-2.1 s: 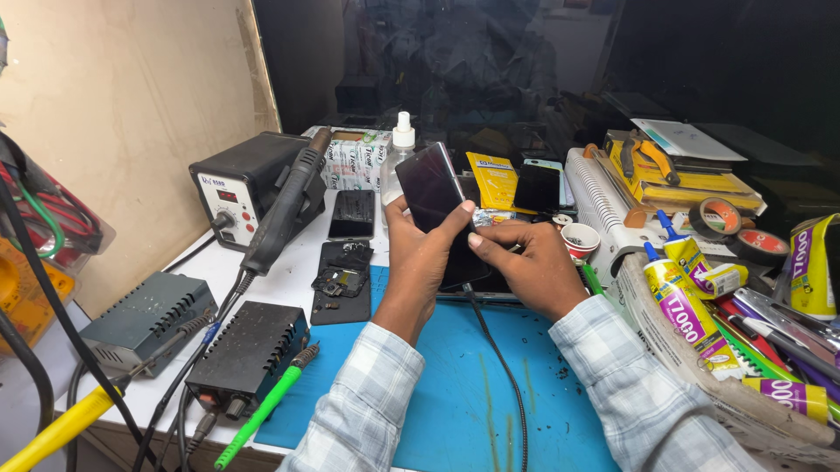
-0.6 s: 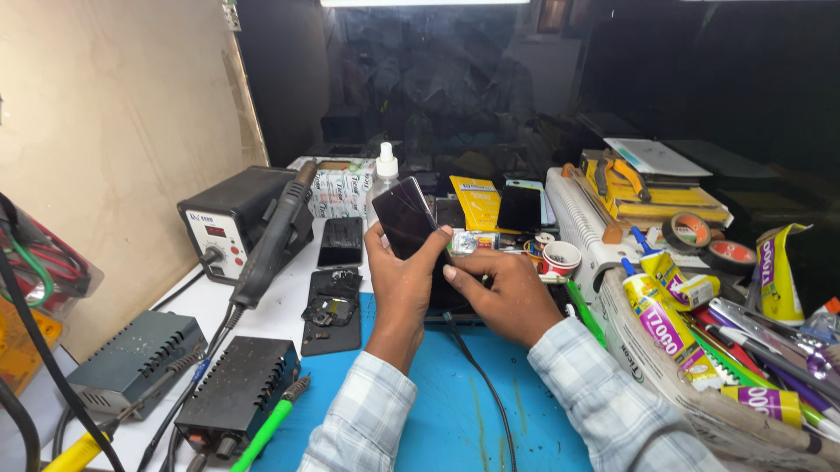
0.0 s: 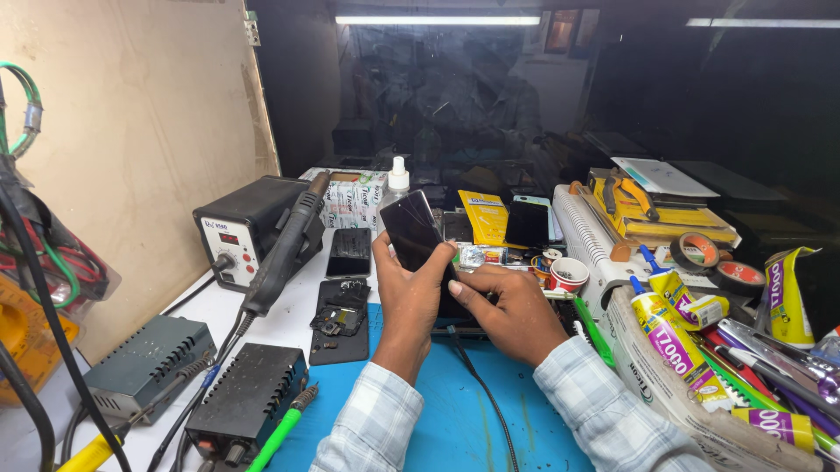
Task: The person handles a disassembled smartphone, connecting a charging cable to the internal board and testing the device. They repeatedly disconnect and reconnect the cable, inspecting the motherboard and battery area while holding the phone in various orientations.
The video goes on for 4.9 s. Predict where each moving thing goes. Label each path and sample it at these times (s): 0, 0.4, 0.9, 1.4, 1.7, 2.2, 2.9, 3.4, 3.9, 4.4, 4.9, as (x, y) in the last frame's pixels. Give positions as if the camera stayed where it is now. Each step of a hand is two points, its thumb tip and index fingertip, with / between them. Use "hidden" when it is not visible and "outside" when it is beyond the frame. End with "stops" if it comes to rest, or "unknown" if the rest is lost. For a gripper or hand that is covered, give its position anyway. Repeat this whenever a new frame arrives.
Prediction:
smartphone with exposed internals: (425, 256) (426, 256) (426, 256) (427, 257) (426, 257) (425, 259) (423, 258) (424, 265) (456, 287) (457, 284) (484, 278)
black braided charging cable: (492, 400) (494, 400) (493, 402) (495, 405) (495, 405) (496, 407) (496, 407) (493, 407) (422, 430) (425, 429) (456, 419)
left hand: (450, 246)/(406, 226) (452, 244)/(410, 230) (454, 245)/(406, 231) (455, 246)/(408, 230) (454, 247)/(406, 232) (451, 247)/(407, 232) (444, 239)/(407, 229) (406, 222)/(429, 229) (432, 226)/(502, 251) (432, 223)/(524, 249) (455, 238)/(485, 250)
right hand: (457, 288)/(453, 279) (456, 289)/(453, 281) (456, 289)/(453, 284) (455, 291)/(453, 284) (455, 290)/(453, 280) (454, 290)/(451, 281) (453, 290)/(451, 282) (451, 287)/(449, 275) (515, 235)/(487, 229) (488, 254)/(477, 233) (503, 245)/(498, 223)

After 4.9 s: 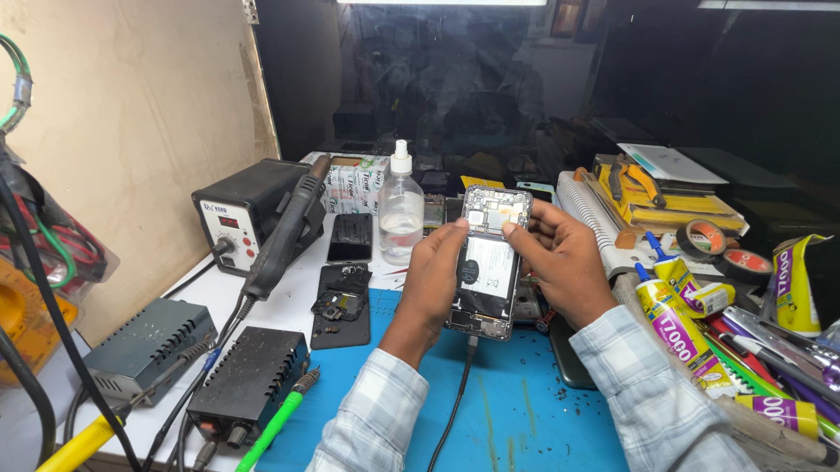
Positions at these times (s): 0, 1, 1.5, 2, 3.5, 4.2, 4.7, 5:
left hand: (459, 221)/(489, 234) (474, 231)/(482, 235) (483, 235)/(481, 229) (484, 239)/(477, 224) (483, 238)/(476, 212) (483, 238)/(472, 211) (488, 236)/(486, 218) (490, 237)/(487, 222)
right hand: (507, 228)/(503, 207) (500, 234)/(497, 210) (497, 235)/(492, 209) (495, 239)/(489, 214) (494, 241)/(488, 214) (496, 243)/(490, 211) (500, 257)/(492, 204) (503, 249)/(494, 206)

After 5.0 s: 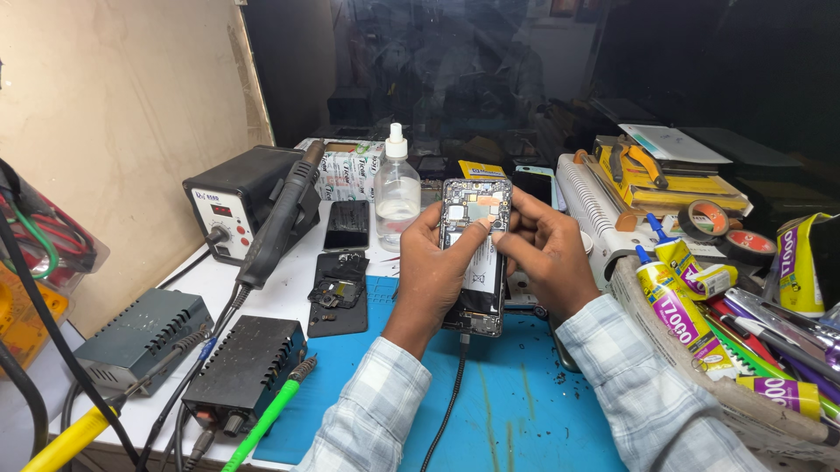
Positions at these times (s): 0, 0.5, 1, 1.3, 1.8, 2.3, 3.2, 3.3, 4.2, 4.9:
smartphone with exposed internals: (474, 257) (466, 255) (448, 240) (451, 238) (464, 221) (471, 223) (461, 217) (458, 230) (461, 245) (454, 243)
black braided charging cable: (451, 401) (449, 401) (462, 394) (465, 392) (464, 391) (462, 393) (460, 389) (488, 385) (481, 393) (482, 393)
left hand: (485, 222)/(482, 207) (479, 223)/(470, 208) (450, 211)/(440, 202) (456, 211)/(438, 194) (476, 205)/(456, 180) (483, 207)/(466, 176) (474, 202)/(455, 177) (459, 198)/(440, 180) (465, 206)/(454, 190) (453, 207)/(443, 193)
right hand: (499, 234)/(489, 190) (511, 201)/(502, 194) (488, 230)/(489, 229) (507, 202)/(507, 188) (493, 206)/(494, 194) (499, 196)/(502, 186) (500, 200)/(506, 197) (494, 209)/(502, 204) (481, 216)/(492, 202) (489, 223)/(482, 229)

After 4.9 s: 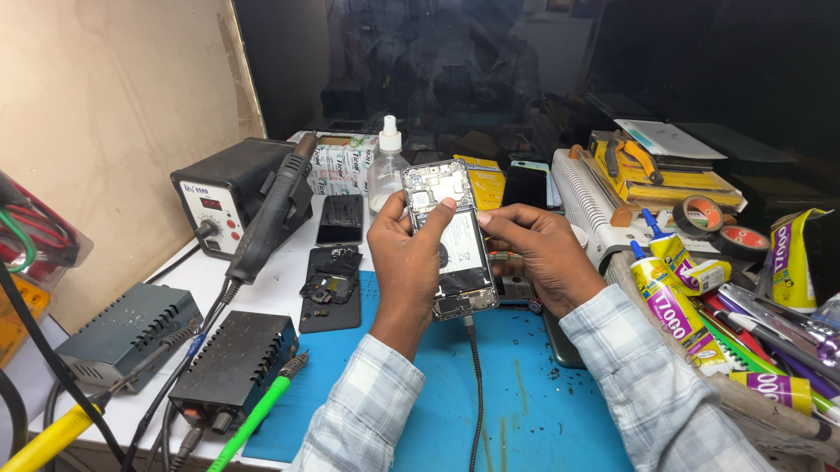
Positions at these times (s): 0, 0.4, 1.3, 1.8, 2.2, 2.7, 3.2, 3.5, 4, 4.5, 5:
smartphone with exposed internals: (451, 240) (449, 253) (445, 263) (450, 261) (448, 261) (447, 264) (449, 264) (451, 266) (452, 266) (463, 251) (461, 262)
black braided charging cable: (479, 393) (504, 397) (512, 405) (509, 400) (506, 399) (510, 431) (508, 432) (512, 439) (510, 435) (507, 418) (490, 403)
left hand: (450, 204)/(441, 189) (440, 197)/(457, 194) (436, 197)/(457, 201) (436, 189)/(458, 205) (438, 190)/(457, 206) (437, 190)/(461, 207) (443, 190)/(469, 211) (442, 191)/(468, 209) (443, 193)/(469, 212) (443, 169)/(484, 195) (416, 170)/(485, 204)
right hand: (487, 220)/(480, 226) (482, 224)/(467, 221) (494, 215)/(483, 224) (635, 150)/(613, 150) (514, 165)/(506, 164) (589, 235)/(578, 233) (629, 256)/(615, 254) (568, 280)/(557, 277) (548, 277)/(536, 275) (711, 256)/(662, 230) (519, 191)/(508, 191)

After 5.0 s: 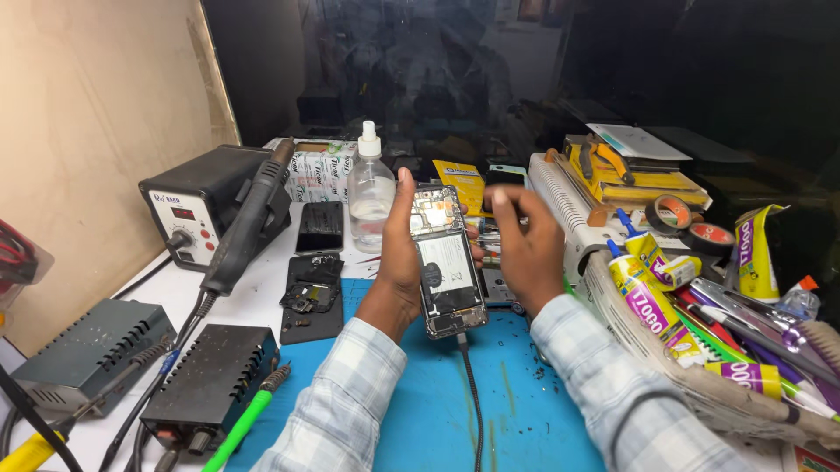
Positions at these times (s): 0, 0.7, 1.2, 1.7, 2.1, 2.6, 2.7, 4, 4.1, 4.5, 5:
left hand: (396, 172)/(465, 205) (401, 172)/(464, 203) (407, 172)/(477, 212) (414, 172)/(472, 204) (422, 177)/(478, 222) (424, 180)/(480, 212) (423, 180)/(480, 211) (422, 179)/(481, 200) (428, 180)/(483, 204) (424, 179)/(481, 200) (435, 181)/(486, 212)
right hand: (498, 191)/(488, 191) (469, 228)/(475, 225) (475, 227)/(478, 229) (462, 239)/(467, 231) (459, 243)/(464, 233) (462, 244)/(469, 235) (462, 245)/(469, 235) (455, 243)/(458, 228) (456, 243)/(460, 231) (455, 245)/(456, 228) (460, 245)/(465, 231)

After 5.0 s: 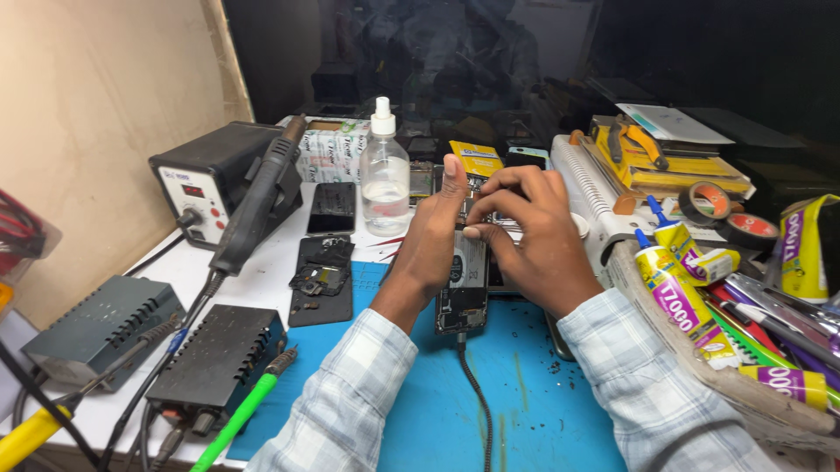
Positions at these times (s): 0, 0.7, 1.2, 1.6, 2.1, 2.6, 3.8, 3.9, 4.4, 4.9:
smartphone with exposed internals: (463, 258) (461, 257) (462, 258) (470, 261) (458, 253) (460, 254) (461, 262) (465, 265) (461, 257) (433, 232)
black braided charging cable: (483, 401) (480, 401) (480, 403) (482, 404) (478, 402) (479, 401) (476, 408) (475, 408) (481, 403) (501, 386)
left hand: (444, 162)/(498, 198) (439, 163)/(493, 198) (442, 164)/(495, 199) (463, 166)/(493, 204) (417, 156)/(488, 201) (425, 158)/(491, 195) (439, 161)/(497, 218) (447, 165)/(498, 219) (421, 160)/(486, 197) (368, 154)/(445, 170)
right hand: (470, 233)/(476, 218) (461, 234)/(468, 215) (460, 233)/(466, 212) (472, 228)/(475, 205) (471, 227)/(478, 213) (467, 234)/(469, 213) (473, 238)/(475, 223) (473, 240)/(480, 224) (463, 239)/(467, 221) (459, 230)/(495, 185)

